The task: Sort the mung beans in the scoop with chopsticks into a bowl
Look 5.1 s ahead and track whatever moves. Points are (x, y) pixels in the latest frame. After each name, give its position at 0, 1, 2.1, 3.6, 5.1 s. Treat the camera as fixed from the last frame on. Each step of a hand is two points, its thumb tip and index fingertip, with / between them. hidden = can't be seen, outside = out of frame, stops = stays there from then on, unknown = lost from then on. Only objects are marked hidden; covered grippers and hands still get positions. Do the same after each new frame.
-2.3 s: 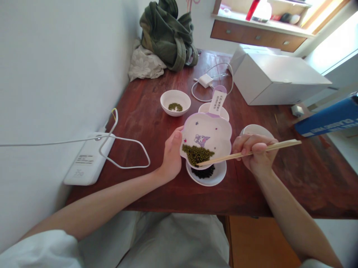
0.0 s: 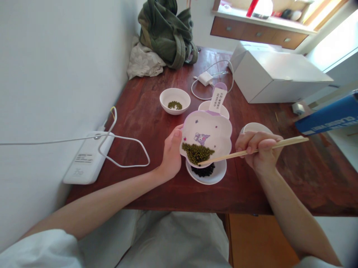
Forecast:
right hand: (270, 144)/(248, 156) (274, 140)/(249, 152) (276, 145)/(252, 157) (263, 155)/(245, 158) (263, 149)/(245, 156)

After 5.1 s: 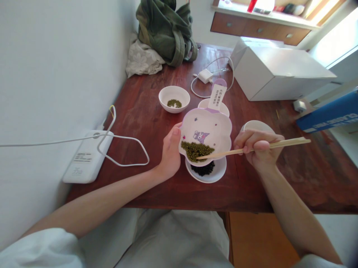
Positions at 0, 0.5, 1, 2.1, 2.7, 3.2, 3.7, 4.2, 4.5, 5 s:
pair of wooden chopsticks: (253, 150) (252, 150) (251, 148) (249, 149) (250, 149) (252, 150) (251, 149) (250, 148) (243, 154) (264, 145)
left hand: (176, 126)/(190, 131) (175, 126)/(189, 127) (176, 126)/(190, 130) (177, 126)/(188, 135) (176, 127)/(189, 130) (177, 126)/(188, 133) (177, 125)/(191, 129) (173, 126)/(187, 125) (173, 126)/(187, 126) (172, 125)/(184, 126)
right hand: (262, 147)/(245, 155) (262, 148)/(243, 154) (264, 143)/(244, 153) (256, 147)/(243, 152) (255, 149)/(244, 152) (259, 149)/(245, 155) (263, 146)/(245, 154) (255, 153)/(238, 149) (243, 165)/(228, 159) (269, 144)/(247, 152)

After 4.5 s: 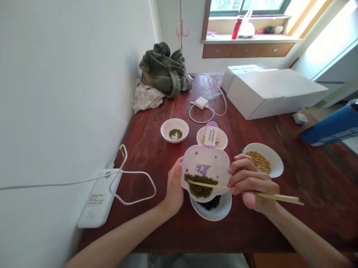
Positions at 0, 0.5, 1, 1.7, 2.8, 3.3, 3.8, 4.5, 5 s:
pair of wooden chopsticks: (245, 191) (264, 182) (255, 181) (246, 183) (262, 180) (260, 183) (247, 181) (242, 183) (241, 183)
right hand: (246, 208)/(233, 196) (266, 185)/(250, 187) (263, 182)/(243, 184) (251, 184)/(234, 184) (278, 174)/(252, 185) (284, 172)/(253, 192) (245, 171)/(234, 186) (248, 172)/(235, 184) (257, 168)/(237, 185)

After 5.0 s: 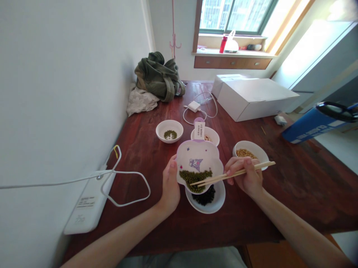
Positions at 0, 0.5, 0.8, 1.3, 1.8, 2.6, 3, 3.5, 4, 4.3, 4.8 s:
pair of wooden chopsticks: (233, 174) (236, 173) (237, 174) (241, 176) (246, 174) (244, 173) (243, 174) (243, 175) (242, 174) stops
right hand: (246, 159)/(229, 176) (249, 158)/(231, 175) (242, 163)/(232, 176) (245, 170)/(233, 180) (247, 169)/(237, 177) (248, 167)/(237, 175) (245, 167)/(235, 176) (248, 169)/(236, 178) (243, 170)/(234, 176) (241, 171)/(232, 178) (246, 170)/(234, 178)

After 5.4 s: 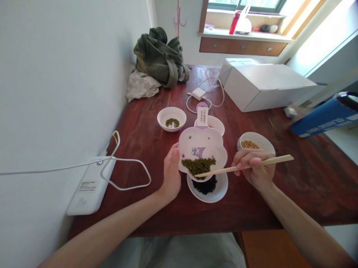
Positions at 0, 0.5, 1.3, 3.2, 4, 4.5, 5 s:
purple flower-shaped scoop with mung beans: (202, 153) (202, 153) (202, 152) (193, 145) (185, 141) stops
pair of wooden chopsticks: (244, 167) (245, 166) (246, 166) (233, 191) (219, 178) stops
left hand: (174, 148)/(185, 142) (174, 148)/(185, 144) (174, 148)/(185, 144) (164, 143)/(180, 141) (157, 140)/(174, 137) stops
right hand: (253, 162)/(238, 170) (256, 160)/(239, 170) (257, 162)/(241, 170) (215, 199)/(216, 199) (206, 189)/(208, 191) (208, 188)/(209, 191) (209, 186)/(208, 189)

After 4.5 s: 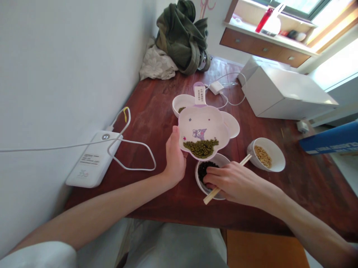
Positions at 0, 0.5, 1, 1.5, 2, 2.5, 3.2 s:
purple flower-shaped scoop with mung beans: (203, 132) (204, 132) (205, 132) (204, 131) (197, 125) (175, 108) (173, 105)
pair of wooden chopsticks: (228, 179) (228, 177) (228, 177) (227, 176) (225, 177) (224, 172) (242, 152)
left hand: (175, 124)/(190, 126) (175, 125)/(191, 127) (176, 125)/(191, 130) (176, 125)/(190, 132) (168, 118)/(183, 120) (147, 109)/(158, 102) (144, 106)/(157, 99)
right hand: (213, 183)/(213, 187) (214, 181)/(213, 185) (213, 181)/(213, 185) (213, 179)/(213, 184) (210, 179)/(213, 182) (212, 183)/(212, 179) (218, 162)/(218, 163)

